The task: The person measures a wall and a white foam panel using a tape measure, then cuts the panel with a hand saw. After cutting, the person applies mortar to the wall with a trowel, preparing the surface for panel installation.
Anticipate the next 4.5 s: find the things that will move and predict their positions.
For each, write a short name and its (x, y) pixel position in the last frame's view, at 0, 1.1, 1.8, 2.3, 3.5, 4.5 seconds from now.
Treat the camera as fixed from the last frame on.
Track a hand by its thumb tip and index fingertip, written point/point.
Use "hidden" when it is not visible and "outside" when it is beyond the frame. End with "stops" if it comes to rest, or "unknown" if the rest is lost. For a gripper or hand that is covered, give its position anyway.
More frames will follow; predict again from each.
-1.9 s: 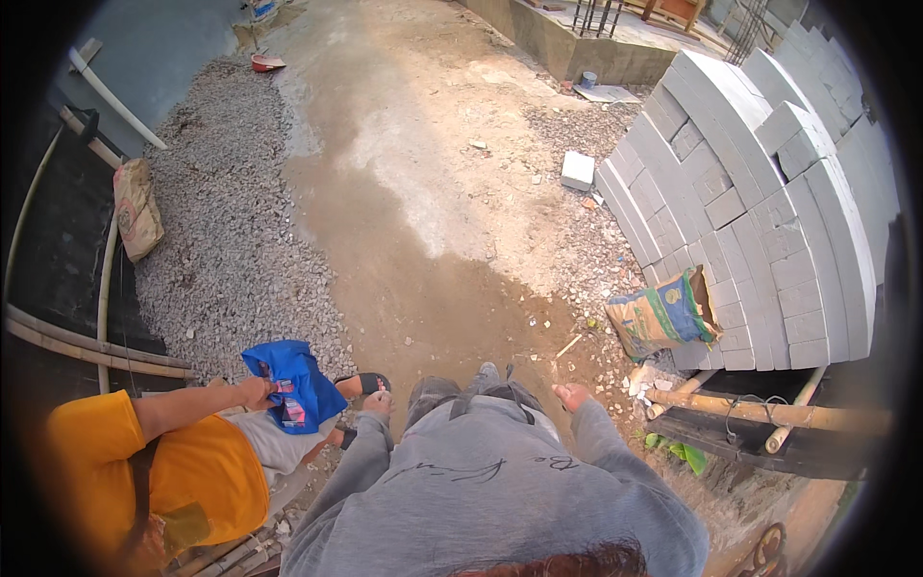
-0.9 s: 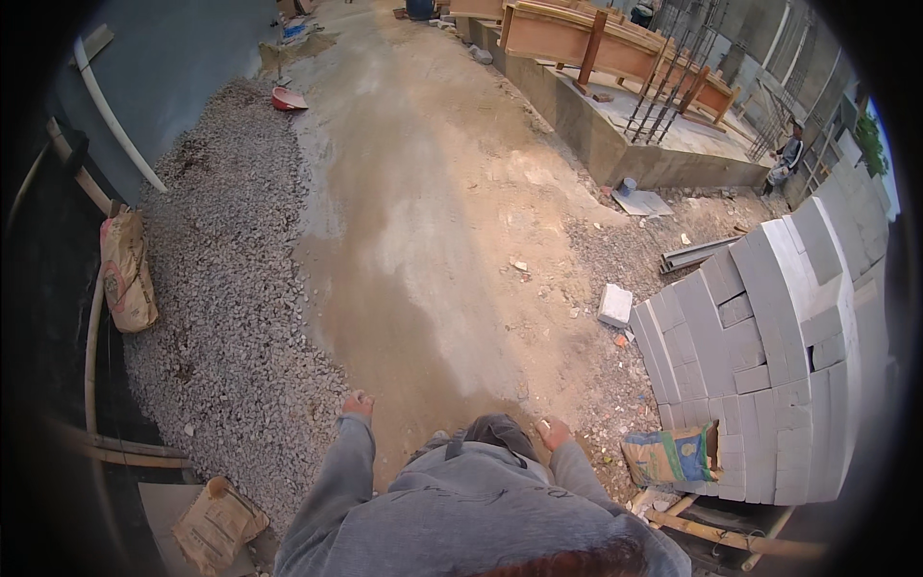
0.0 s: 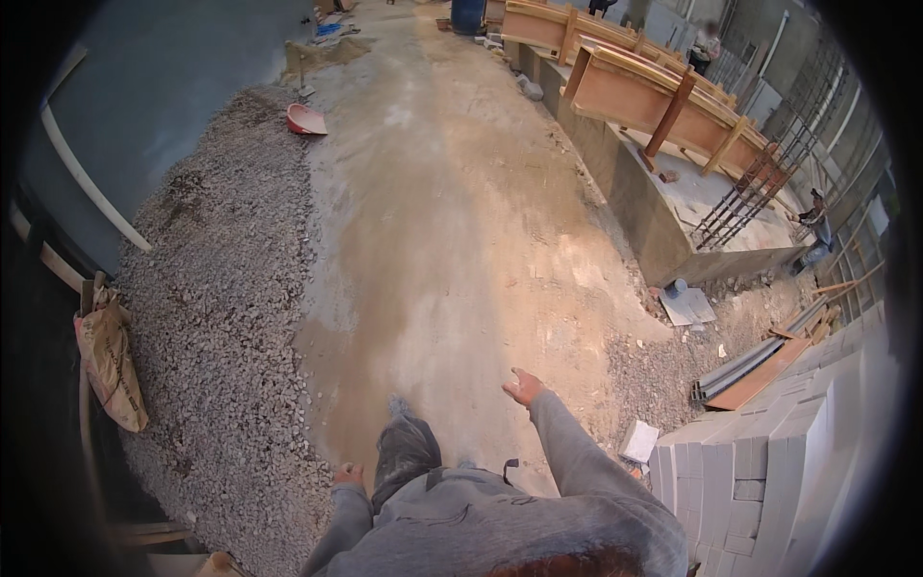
white tape measure: hidden (446, 187) (422, 111) (412, 80) hidden hidden
left hand: (359, 466)/(349, 464) (316, 223)/(301, 230) (324, 120)/(311, 129) (334, 101)/(322, 108) (359, 43)/(352, 46) (397, 23)/(394, 24)
right hand: (504, 380)/(514, 363) (438, 188)/(445, 195) (421, 133)/(424, 140) (410, 78)/(411, 83) (411, 38)/(413, 41) (424, 35)/(424, 37)

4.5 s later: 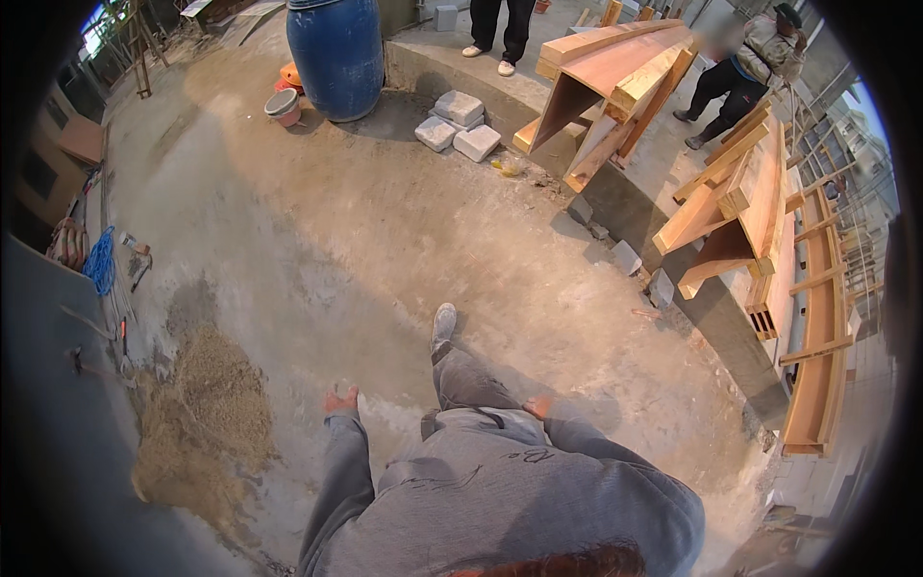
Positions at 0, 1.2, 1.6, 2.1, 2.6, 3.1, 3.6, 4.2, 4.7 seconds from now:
white tape measure: hidden (480, 158) (490, 91) (499, 35) (512, 18) (535, 5) outside outside outside
left hand: (353, 390)/(332, 386) (353, 108)/(340, 110) (408, 71)/(401, 68) (424, 8)/(416, 10) (418, 5)/(405, 9) outside outside outside outside
right hand: (524, 411)/(524, 409) (472, 153)/(477, 164) (470, 145)/(478, 160) (493, 30)/(496, 40) (505, 13)/(511, 22) (531, 1)/(533, 8) outside outside outside

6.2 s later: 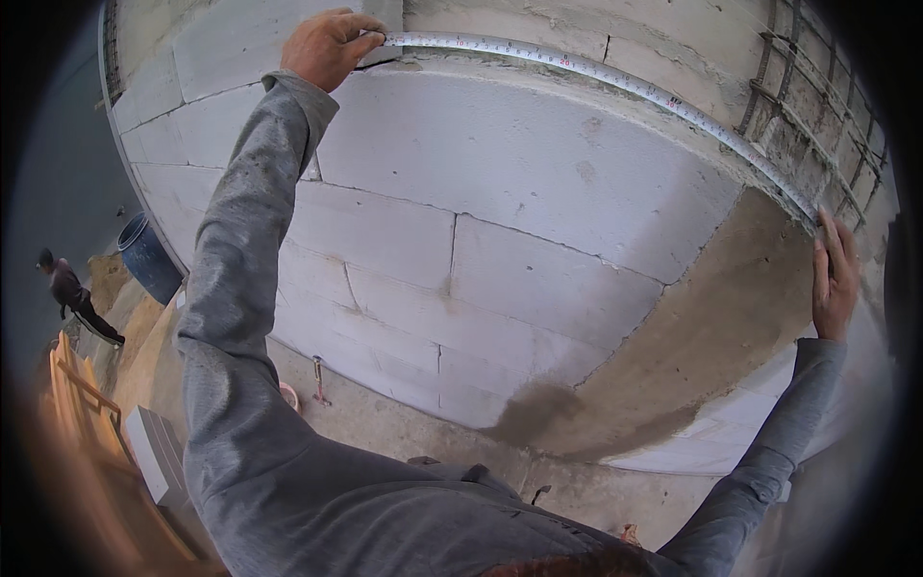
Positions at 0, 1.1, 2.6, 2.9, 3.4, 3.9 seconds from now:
white tape measure: (819, 228) (802, 224) stops
left hand: (370, 39)/(370, 30) (345, 56)/(344, 48) (330, 56)/(332, 50) stops
right hand: (819, 242)/(818, 209) (793, 231)/(795, 206) stops

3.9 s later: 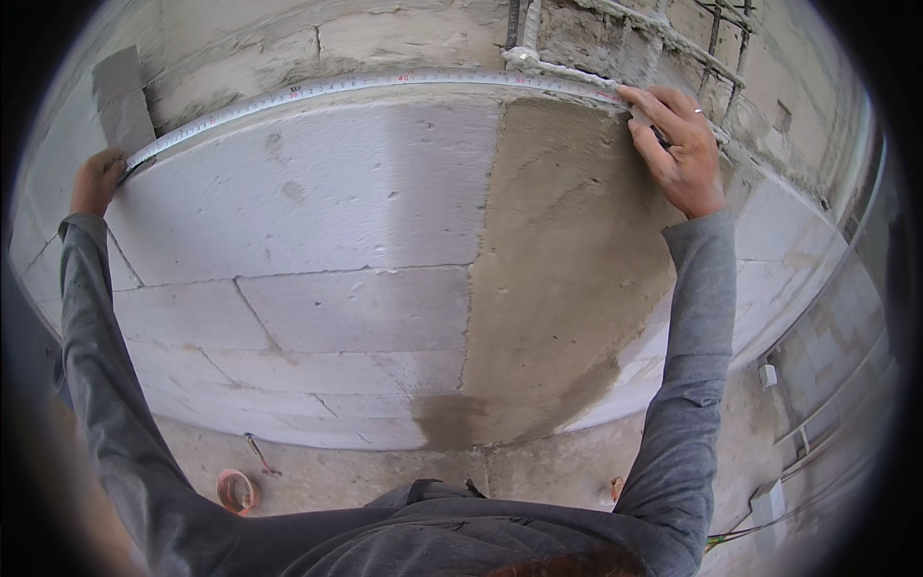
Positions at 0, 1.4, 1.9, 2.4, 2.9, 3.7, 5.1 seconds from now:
white tape measure: (645, 118) (466, 443) (323, 489) (259, 527) (273, 565) (191, 574) outside
left hand: (118, 163)/(120, 155) (238, 470)/(235, 465) (283, 531)/(273, 528) (259, 540)/(264, 536) (253, 572)/(255, 567) (189, 568)/(196, 567) outside
right hand: (643, 124)/(627, 94) (497, 432)/(483, 417) (329, 493)/(321, 489) (257, 534)/(255, 533) (223, 555)/(218, 555) (138, 529)/(148, 534) (129, 538)/(129, 535)

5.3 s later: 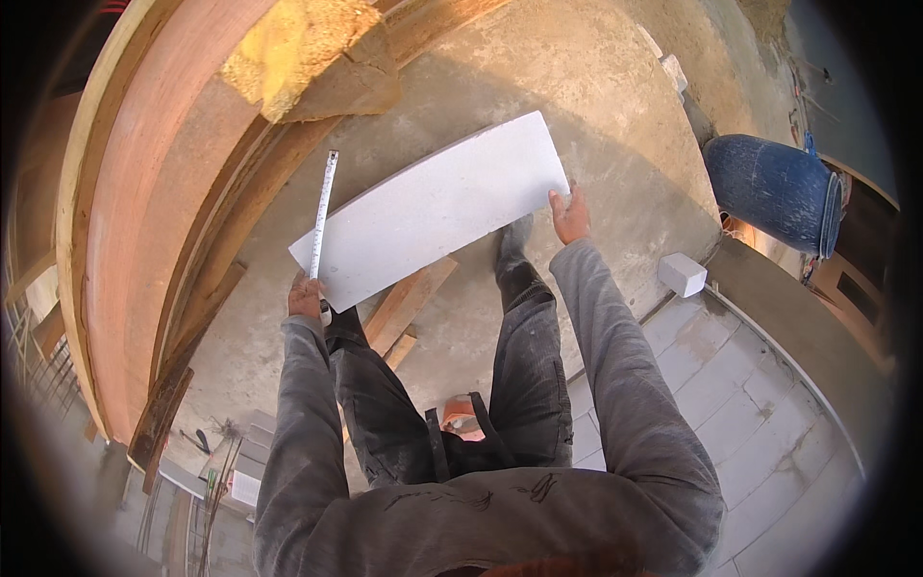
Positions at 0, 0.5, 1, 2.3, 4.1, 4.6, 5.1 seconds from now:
white tape measure: (322, 307) (346, 309) (385, 289) (346, 251) (346, 255) (345, 250) (345, 246)
white foam panel: (433, 209) (458, 204) (496, 197) (485, 211) stops
left hand: (314, 280)/(321, 288) (330, 279)/(340, 284) (376, 264)/(380, 269) (356, 235)/(358, 245) (358, 244)/(359, 240) (354, 235)/(357, 236) (352, 236)/(355, 239)
right hand: (553, 196)/(573, 184) (563, 161)/(568, 161) (610, 151)/(621, 145) (555, 137)/(558, 140) (579, 130)/(580, 130) stops

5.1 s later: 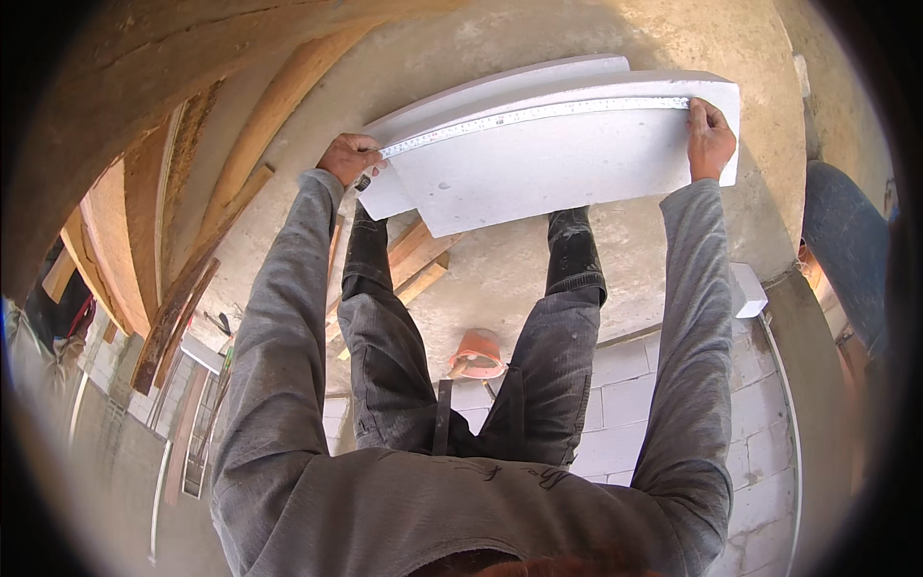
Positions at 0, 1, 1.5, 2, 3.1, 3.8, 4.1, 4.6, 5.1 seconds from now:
white tape measure: (363, 177) (366, 181) (366, 180) (368, 180) (410, 256) (410, 261) (413, 259) (402, 363) (360, 499)
left hand: (379, 161)/(382, 164) (370, 160)/(376, 164) (371, 161)/(376, 163) (372, 159)/(377, 164) (421, 236)/(423, 242) (414, 234)/(417, 239) (413, 236)/(416, 240) (425, 349)/(426, 318) (342, 540)/(386, 438)
right hand: (694, 101)/(696, 103) (689, 87)/(688, 90) (691, 95)/(691, 97) (692, 94)/(691, 96) (696, 183)/(696, 181) (692, 186)/(691, 187) (691, 187)/(691, 188) (706, 304)/(704, 305) (342, 524)/(391, 480)

